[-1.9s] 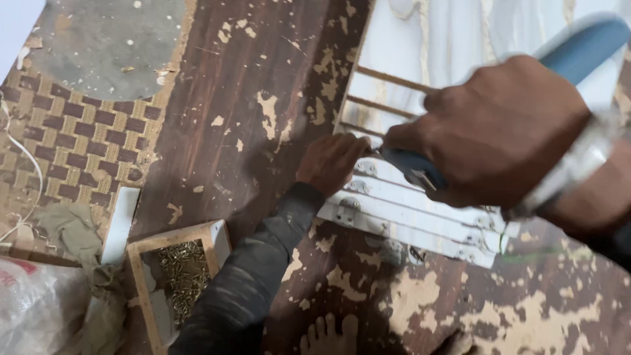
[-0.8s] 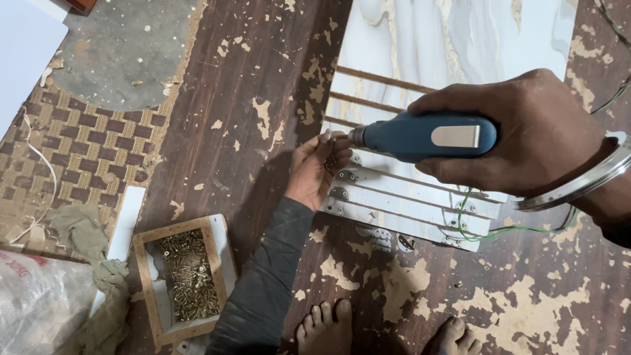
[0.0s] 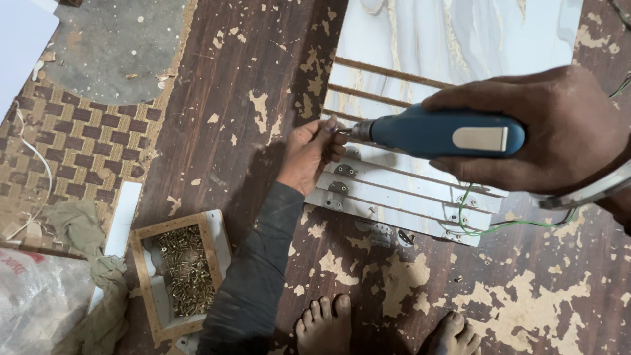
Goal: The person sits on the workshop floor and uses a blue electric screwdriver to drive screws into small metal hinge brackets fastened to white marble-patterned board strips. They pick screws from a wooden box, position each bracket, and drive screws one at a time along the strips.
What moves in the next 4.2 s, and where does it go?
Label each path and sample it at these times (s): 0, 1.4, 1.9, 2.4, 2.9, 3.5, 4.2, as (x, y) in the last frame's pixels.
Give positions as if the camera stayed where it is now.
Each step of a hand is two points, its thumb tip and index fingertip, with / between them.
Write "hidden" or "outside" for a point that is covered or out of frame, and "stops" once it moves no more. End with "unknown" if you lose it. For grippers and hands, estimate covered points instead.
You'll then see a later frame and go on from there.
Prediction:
blue electric screwdriver: (444, 134) (409, 100) (401, 114) (420, 124) (490, 218) (501, 227) (502, 237)
left hand: (332, 122)/(339, 130) (343, 151)/(332, 127) (353, 150)/(336, 141) (309, 134)/(313, 129) (360, 163)/(369, 158) (375, 165)/(384, 157) (376, 168)/(381, 172)
right hand: (454, 163)/(443, 99) (392, 118)/(391, 94) (385, 122)/(383, 108) (402, 148)/(389, 101) (492, 257)/(489, 188) (503, 258)/(510, 203) (501, 270)/(511, 218)

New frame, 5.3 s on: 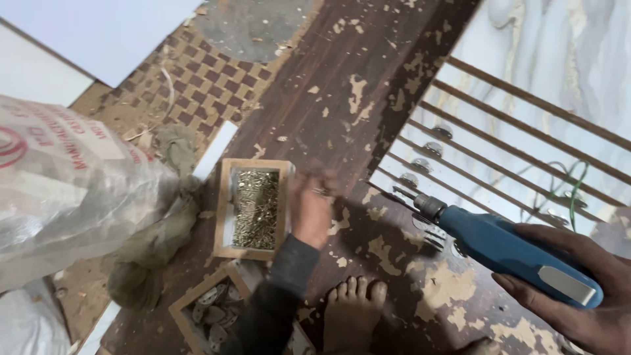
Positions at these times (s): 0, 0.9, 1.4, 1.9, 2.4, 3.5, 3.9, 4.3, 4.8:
blue electric screwdriver: (513, 254) (554, 318) (553, 313) (570, 303) (561, 290) outside outside outside outside
handful of brass screws: (319, 189) (440, 223) (440, 218) (440, 215) (430, 210) hidden hidden hidden hidden
small brass screw: (375, 187) (453, 210) (453, 205) (456, 206) (446, 201) (527, 195) (602, 212) (620, 209) (577, 203)
left hand: (316, 165)/(321, 164) (453, 198)/(462, 206) (453, 187)/(457, 201) (458, 191)/(459, 201) (444, 188)/(448, 194) (398, 241)/(417, 233) (422, 234)/(429, 230) (561, 183)/(574, 182) (558, 194)/(562, 183)
right hand: (502, 284)/(526, 232) (543, 346)/(586, 303) (544, 345)/(582, 300) (559, 324)/(596, 285) (550, 309)/(584, 278) outside outside outside outside

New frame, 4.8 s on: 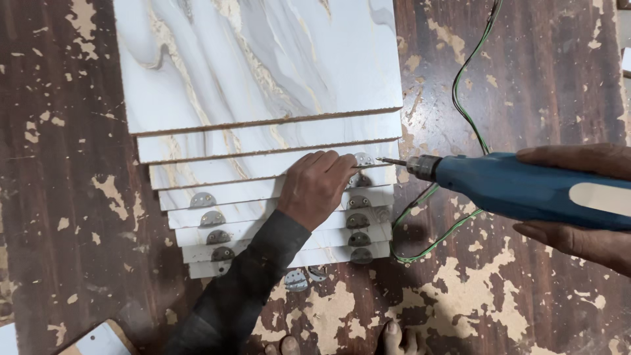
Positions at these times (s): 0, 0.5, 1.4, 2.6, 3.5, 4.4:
blue electric screwdriver: (537, 189) (522, 187) (490, 159) (462, 147) (437, 152) (460, 182)
small brass screw: (381, 160) (372, 162) (366, 160) (361, 161) (357, 166) hidden
left hand: (355, 172)/(350, 162) (352, 172)/(349, 163) (348, 170)/(351, 161) (350, 170)/(353, 160) (353, 167)/(349, 159) (326, 147)/(339, 143)
right hand: (519, 233)/(528, 161) (501, 230)/(495, 167) (481, 202)/(449, 131) (462, 185)/(424, 123) (454, 173)/(424, 129) (456, 231)/(458, 132)

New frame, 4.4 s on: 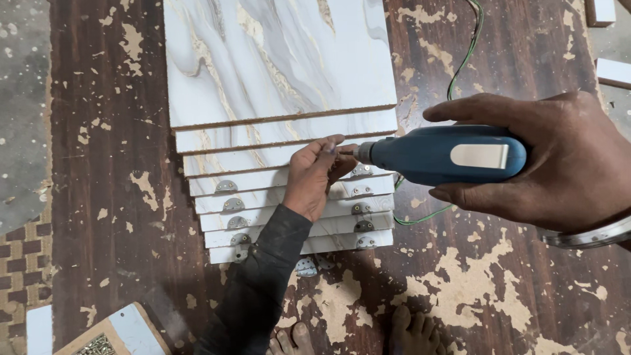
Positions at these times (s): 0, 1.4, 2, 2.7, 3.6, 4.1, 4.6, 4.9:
blue electric screwdriver: (444, 155) (439, 138) (430, 119) (412, 141) (415, 144) (411, 206) (386, 211) (388, 221)
left hand: (333, 144)/(344, 142) (349, 156)/(367, 146) (347, 166)/(364, 147) (326, 152)/(341, 154) (318, 158)/(329, 157) (314, 165)/(332, 174) (279, 176)/(291, 189) (275, 185)/(292, 189)
right hand: (443, 196)/(440, 115) (441, 170)/(447, 105) (441, 152)/(430, 97) (403, 157)/(389, 136) (406, 155)/(388, 151) (421, 244)/(404, 179) (393, 243)/(383, 187) (397, 252)/(387, 198)

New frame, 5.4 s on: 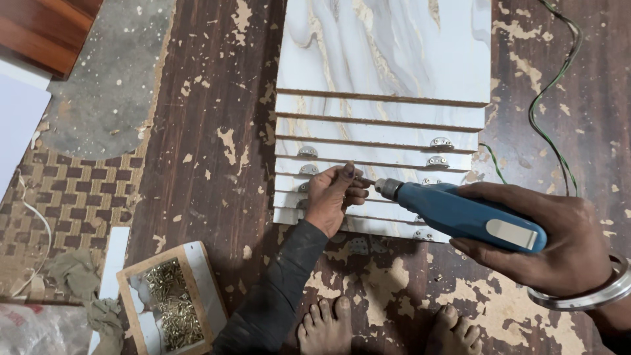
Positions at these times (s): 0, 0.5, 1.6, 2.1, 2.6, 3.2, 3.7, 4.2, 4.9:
blue electric screwdriver: (465, 215) (467, 219) (452, 227) (448, 228) (449, 229) (467, 148) (414, 110) (410, 115) (346, 117)
half-round metal bracket: hidden hidden hidden hidden (334, 254) (314, 133) (315, 132) (316, 133) (311, 136)
small brass screw: (357, 178) (353, 181) (352, 199) (344, 201) (344, 204) (334, 150) (321, 129) (317, 132) hidden
left hand: (349, 167)/(357, 177) (345, 171)/(355, 179) (327, 242)/(331, 233) (326, 246)/(332, 234) (334, 254)/(331, 252) (317, 138)/(307, 136) (303, 138)/(311, 135) (304, 139)/(312, 136) (312, 146)/(313, 136)
right hand: (471, 246)/(471, 192) (469, 247)/(471, 194) (461, 257)/(456, 206) (448, 253)/(453, 204) (455, 260)/(451, 207) (446, 181)/(458, 122) (401, 139)/(399, 91) (407, 145)/(399, 100) (349, 135)/(343, 100)

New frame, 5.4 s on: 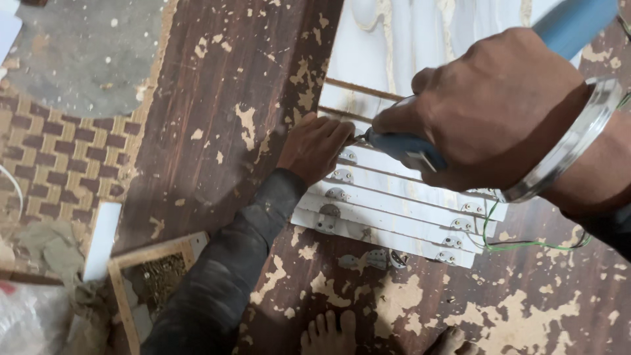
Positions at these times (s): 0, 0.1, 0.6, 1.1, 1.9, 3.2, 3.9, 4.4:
blue electric screwdriver: (444, 133) (432, 132) (427, 128) (472, 134) (456, 154) (413, 114) (414, 124) (415, 123)
left hand: (346, 136)/(346, 133) (345, 138)/(347, 132) (289, 114)/(286, 109) (319, 120)/(326, 117) (321, 122)/(327, 126) (335, 148)/(327, 140) (347, 144)/(328, 140) (315, 122)/(314, 124)
right hand: (407, 131)/(384, 105) (432, 153)/(410, 112) (431, 147)/(406, 105) (475, 164)/(468, 99) (460, 189)/(456, 119) (410, 133)/(402, 105) (401, 152)/(391, 117) (398, 133)/(385, 115)

